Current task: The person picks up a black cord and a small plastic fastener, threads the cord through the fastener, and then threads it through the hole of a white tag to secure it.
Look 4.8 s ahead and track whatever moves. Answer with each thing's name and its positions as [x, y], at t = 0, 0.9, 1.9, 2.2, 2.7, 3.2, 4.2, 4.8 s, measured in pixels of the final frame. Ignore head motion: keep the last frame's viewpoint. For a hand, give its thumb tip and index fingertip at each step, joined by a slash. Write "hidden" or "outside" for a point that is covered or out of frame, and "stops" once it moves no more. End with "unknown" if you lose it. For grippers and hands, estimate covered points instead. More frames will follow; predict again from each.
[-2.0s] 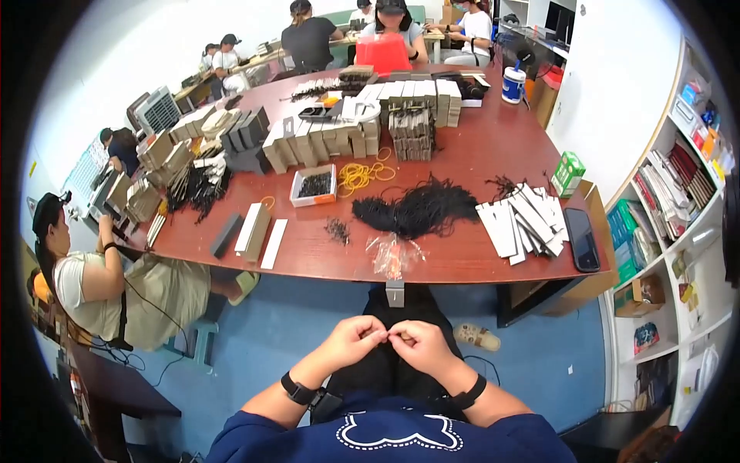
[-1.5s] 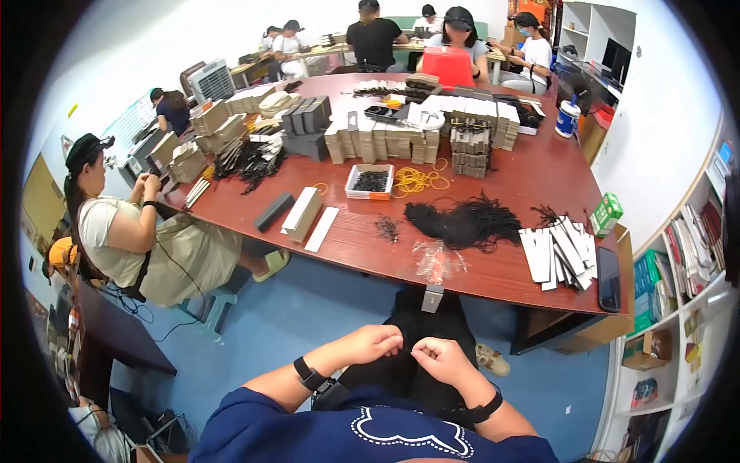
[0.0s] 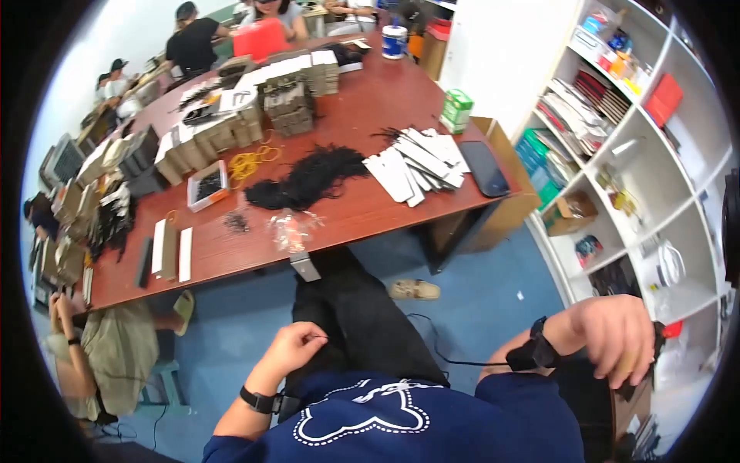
grey-white paper tag: [306, 270] [306, 270] [306, 270] [306, 270] [306, 270] [308, 276] [310, 282] [316, 290]
thin black cord: [326, 340] [322, 339] [313, 302] [313, 294] hidden hidden [307, 272] [315, 282]
left hand: [324, 340]/[323, 338] [319, 340]/[318, 339] [321, 328]/[318, 328] [321, 322]/[318, 322] [303, 294]/[289, 265] [305, 293]/[292, 261] [302, 276]/[297, 269] [308, 277]/[309, 275]
right hand: [664, 351]/[630, 378] [621, 357]/[566, 385] [310, 276]/[305, 286] [302, 277]/[304, 289] [317, 280]/[316, 258] [314, 285]/[314, 259] [318, 284]/[318, 283] [318, 287]/[324, 294]

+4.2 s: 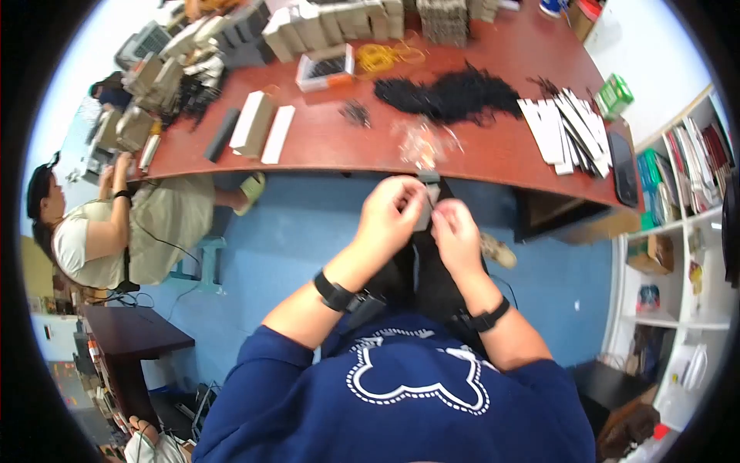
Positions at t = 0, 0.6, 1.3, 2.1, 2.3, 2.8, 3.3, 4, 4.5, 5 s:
grey-white paper tag: [425, 208] [430, 220] [417, 251] [413, 287] [421, 285] [421, 272] [585, 116] [584, 120] hidden hidden
grey-white paper tag: [277, 134] [277, 134] [277, 134] [277, 134] [277, 134] [277, 134] [277, 134] [285, 124] [414, 201] [425, 203]
thin black cord: [429, 197] [433, 211] [417, 241] [423, 254] [424, 257] hidden hidden hidden hidden hidden
left hand: [423, 200]/[419, 190] [428, 202]/[429, 200] [409, 230]/[409, 234] [421, 271]/[419, 264] [419, 259]/[413, 254] [384, 228]/[385, 229] [276, 131]/[268, 115] [282, 141]/[276, 136] [399, 216]/[401, 207] [420, 215]/[422, 209]
right hand: [435, 214]/[435, 213] [435, 218]/[439, 229] [421, 249]/[429, 256] [409, 268]/[408, 268] [434, 245]/[414, 271] [418, 284]/[428, 275] [578, 126]/[603, 97] [485, 222]/[483, 204] [435, 223]/[433, 216] [431, 203]/[433, 203]

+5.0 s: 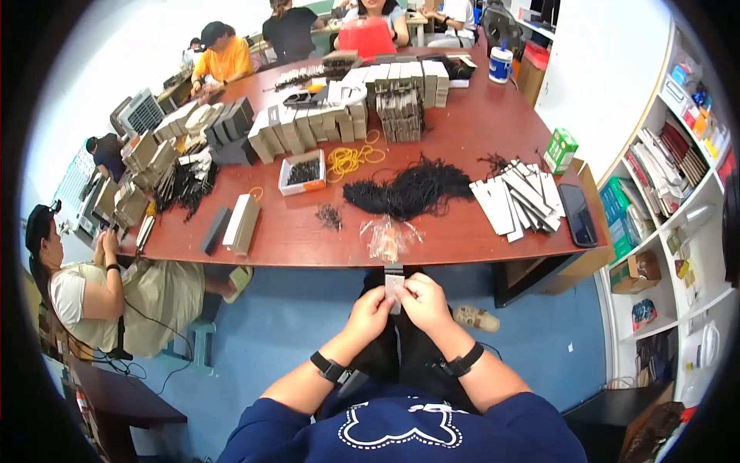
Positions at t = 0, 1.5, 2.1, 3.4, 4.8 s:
thin black cord: hidden [427, 205] [412, 270] [400, 328] [498, 274]
left hand: [392, 300]/[393, 295] [388, 306]/[394, 301] [393, 257]/[404, 256] [389, 326]/[396, 329] [318, 303]/[329, 303]
right hand: [399, 290]/[401, 289] [431, 211]/[431, 208] [426, 282]/[425, 276] [408, 322]/[373, 339] [504, 280]/[494, 290]

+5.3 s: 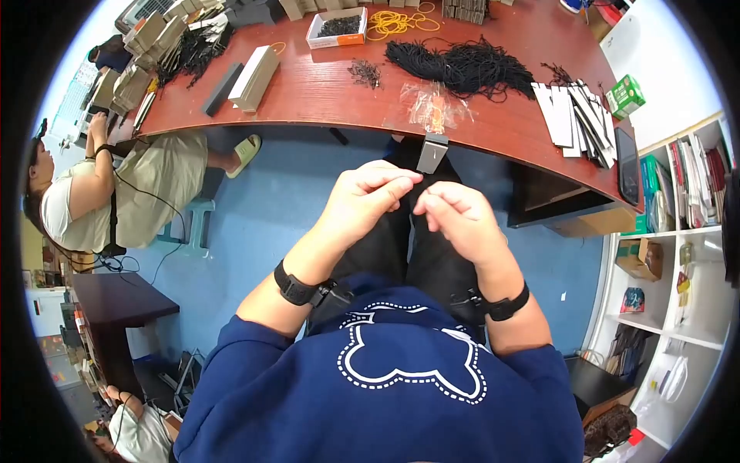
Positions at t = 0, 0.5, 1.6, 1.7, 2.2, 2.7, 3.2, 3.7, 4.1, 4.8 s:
thin black cord: [417, 194] [421, 190] [443, 170] [441, 173] [436, 183] [432, 193] [428, 213] [430, 216] [428, 216] [429, 225]
small black fastener: hidden hidden hidden hidden hidden [426, 184] [426, 206] [429, 213] [428, 213] hidden
left hand: [406, 182]/[416, 182] [414, 194]/[421, 192] [390, 104]/[392, 96] [382, 102]/[381, 95] [392, 96]/[382, 94] [418, 185]/[421, 183] [422, 206]/[425, 200] [423, 217]/[429, 208] [422, 216]/[428, 208] [424, 224]/[433, 220]
right hand: [428, 200]/[421, 213] [420, 200]/[418, 194] [448, 173]/[442, 176] [445, 177]/[440, 179] [439, 183]/[437, 185] [438, 193]/[436, 197] [432, 216]/[427, 219] [429, 220]/[424, 223] [427, 219]/[423, 222] [428, 226]/[427, 231]

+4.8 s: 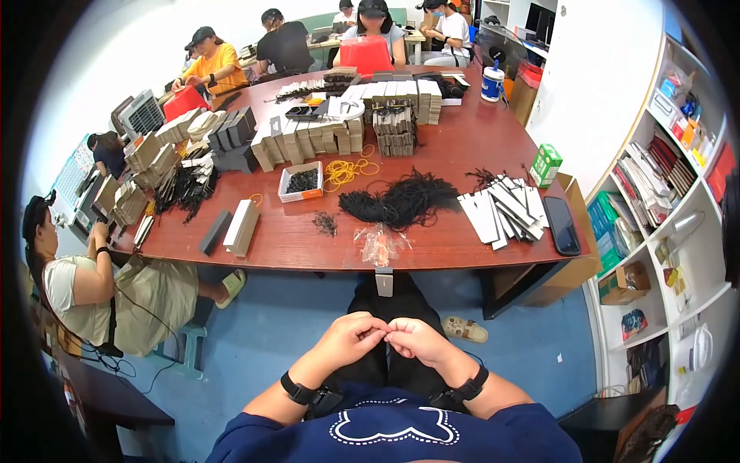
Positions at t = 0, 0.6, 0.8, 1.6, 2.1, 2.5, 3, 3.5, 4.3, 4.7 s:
thin black cord: [386, 333] [385, 328] [387, 319] [387, 318] [386, 322] [381, 314] [382, 314] [382, 315] [388, 314] [382, 316]
small black fastener: hidden hidden hidden [388, 327] [383, 324] [378, 315] [379, 315] [381, 315] hidden hidden
left hand: [382, 334]/[388, 329] [379, 328]/[379, 325] [372, 314]/[373, 311] [381, 322]/[362, 317] [379, 330]/[377, 329] [373, 319]/[370, 320] [374, 319]/[371, 319] [376, 320]/[374, 319] [381, 312]/[383, 311] [377, 310]/[378, 308]
right hand: [386, 335]/[386, 338] [387, 330]/[387, 334] [391, 320]/[392, 321] [389, 315]/[388, 316] [390, 319]/[392, 321] [386, 318]/[389, 321] [384, 320]/[389, 322] [384, 317]/[387, 320] [390, 317]/[390, 317] [384, 321]/[378, 322]

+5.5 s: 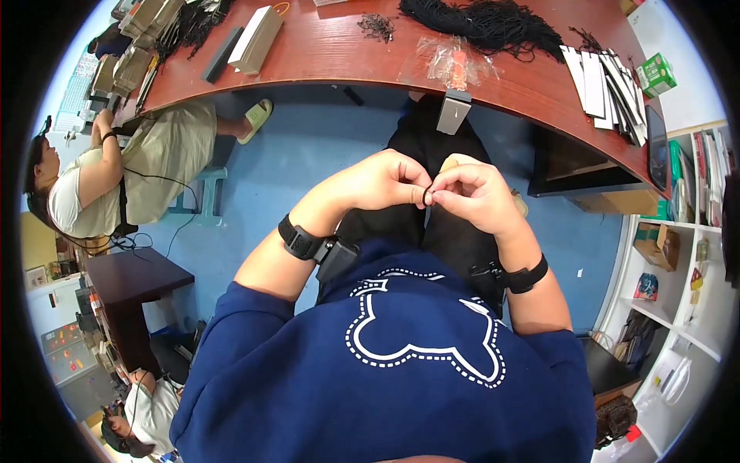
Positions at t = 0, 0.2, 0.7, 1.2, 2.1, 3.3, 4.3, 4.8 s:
thin black cord: [427, 194] [432, 188] [433, 175] [434, 173] [456, 173] [438, 180] [440, 187] [435, 161]
small black fastener: [425, 192] [427, 188] [431, 174] [432, 170] [446, 173] [437, 179] [438, 189] [429, 169]
left hand: [430, 201]/[425, 202] [430, 199]/[421, 201] [426, 183]/[424, 179] [428, 175]/[425, 172] [438, 181]/[434, 174] [433, 181]/[429, 176] [429, 189]/[439, 179] [427, 169]/[427, 170]
right hand: [437, 196]/[434, 190] [437, 184]/[438, 179] [442, 182]/[444, 178] [445, 187]/[438, 175] [449, 174]/[455, 170] [448, 179]/[442, 161] [442, 185]/[438, 184] [464, 138]/[453, 130]

